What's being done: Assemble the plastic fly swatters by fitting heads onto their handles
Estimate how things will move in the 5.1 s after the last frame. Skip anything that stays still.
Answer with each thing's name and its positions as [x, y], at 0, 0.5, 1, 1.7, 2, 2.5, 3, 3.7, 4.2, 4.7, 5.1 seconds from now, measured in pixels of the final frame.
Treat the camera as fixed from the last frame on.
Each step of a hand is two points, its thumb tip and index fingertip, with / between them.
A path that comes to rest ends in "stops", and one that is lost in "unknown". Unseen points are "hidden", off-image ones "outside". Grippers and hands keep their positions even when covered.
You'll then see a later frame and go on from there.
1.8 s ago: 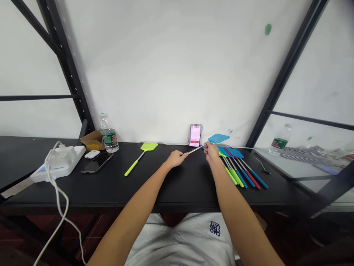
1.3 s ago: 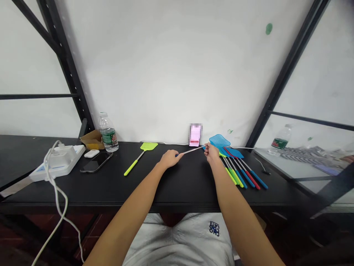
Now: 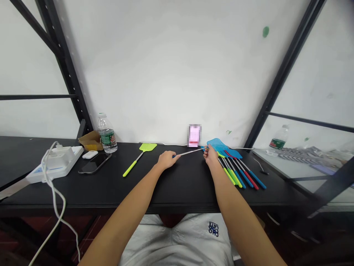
blue fly swatter: [197, 150] [193, 148] [192, 149] [192, 148] [192, 148] [191, 149] [191, 148] [221, 153] [239, 156] [245, 164] [246, 164]
left hand: [180, 155]/[176, 160] [182, 154]/[177, 159] [182, 154]/[178, 161] [182, 154]/[177, 162] [182, 154]/[178, 160] [184, 154]/[180, 160] [183, 153]/[180, 160] [177, 147]/[177, 156] [177, 153]/[176, 159] stops
right hand: [208, 144]/[207, 147] [199, 143]/[198, 147] [197, 143]/[197, 148] [196, 142]/[195, 148] [196, 142]/[196, 148] [190, 143]/[189, 149] [189, 143]/[188, 149] unknown

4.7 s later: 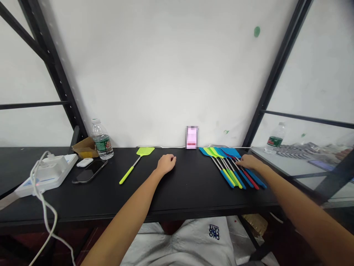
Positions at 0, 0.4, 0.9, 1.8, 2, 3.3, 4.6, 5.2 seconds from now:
lime green swatter head: [145, 151] [145, 151] [148, 150] [171, 156] [175, 159] [185, 158] stops
metal telescopic swatter rod: [137, 161] [137, 161] [136, 164] [151, 165] [155, 166] [165, 166] stops
lime green handle grip: [127, 175] [127, 175] [126, 175] [134, 175] [136, 175] [146, 174] stops
left hand: [175, 158]/[174, 163] [174, 157]/[174, 162] [149, 155]/[144, 151] [162, 160]/[159, 161] [167, 162]/[164, 163] [176, 164]/[175, 169] stops
right hand: [236, 162]/[242, 164] [236, 159]/[241, 161] [183, 160]/[187, 164] [183, 157]/[184, 163] [187, 157]/[187, 160] [191, 151]/[191, 156] stops

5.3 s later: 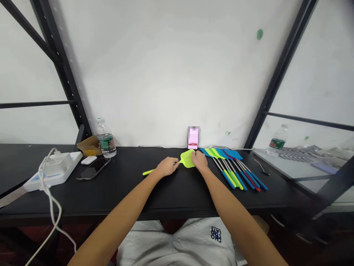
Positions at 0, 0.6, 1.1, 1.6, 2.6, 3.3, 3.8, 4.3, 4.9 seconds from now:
lime green swatter head: [188, 159] [189, 159] [189, 159] [189, 159] [190, 160] [190, 159] [202, 160] [195, 161] [196, 163]
metal telescopic swatter rod: [168, 166] [168, 166] [168, 166] [168, 166] [168, 166] [170, 165] [161, 160] [169, 161] [175, 162]
lime green handle grip: [149, 172] [149, 172] [149, 172] [149, 172] [149, 171] [150, 171] [138, 168] [146, 171] [148, 167]
left hand: [179, 163]/[176, 168] [180, 164]/[177, 169] [180, 164]/[176, 169] [180, 164]/[177, 169] [181, 164]/[176, 169] [182, 163]/[177, 168] [170, 157]/[166, 160] [174, 160]/[172, 164] [176, 161]/[173, 164]
right hand: [194, 152]/[194, 157] [194, 152]/[194, 156] [195, 151]/[194, 156] [195, 151]/[195, 156] [195, 151]/[195, 156] [196, 150]/[196, 155] [207, 153]/[207, 156] [201, 152]/[203, 153] [179, 160]/[179, 162]

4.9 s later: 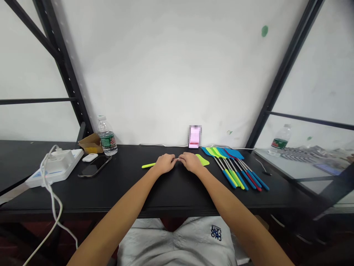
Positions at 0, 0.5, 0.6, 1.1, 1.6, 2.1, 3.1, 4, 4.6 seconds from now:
metal telescopic swatter rod: [176, 160] [182, 154] [183, 154] [183, 153] [189, 151] [188, 154] [189, 151] [186, 152] [186, 152]
lime green handle grip: [149, 166] [162, 161] [164, 161] [165, 161] [164, 160] [163, 157] [164, 159] stops
left hand: [177, 159]/[174, 163] [176, 157]/[173, 161] [176, 157]/[172, 161] [177, 156]/[173, 161] [174, 156]/[171, 161] [166, 156]/[169, 156] [170, 157]/[169, 160] [172, 158]/[170, 162] [173, 158]/[171, 162]
right hand: [179, 159]/[180, 161] [190, 151]/[190, 155] [191, 149]/[192, 155] [191, 147]/[193, 153] [203, 145]/[205, 149] [200, 151]/[201, 154] [202, 144]/[203, 150] [199, 144]/[201, 151] [199, 141]/[201, 151]

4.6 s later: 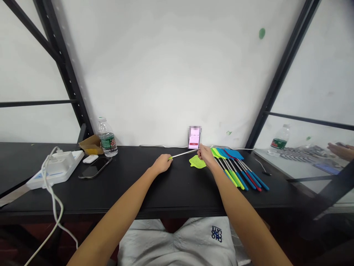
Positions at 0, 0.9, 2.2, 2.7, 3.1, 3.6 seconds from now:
lime green swatter head: [197, 162] [197, 162] [203, 154] stops

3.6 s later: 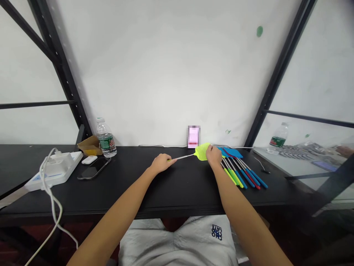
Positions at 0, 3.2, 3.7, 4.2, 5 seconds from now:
lime green swatter head: [203, 152] [199, 152] [198, 154] [203, 142] [208, 144]
right hand: [211, 146]/[209, 150] [200, 147]/[203, 151] [199, 148]/[202, 153] [190, 146]/[193, 154] [194, 145]/[198, 151]

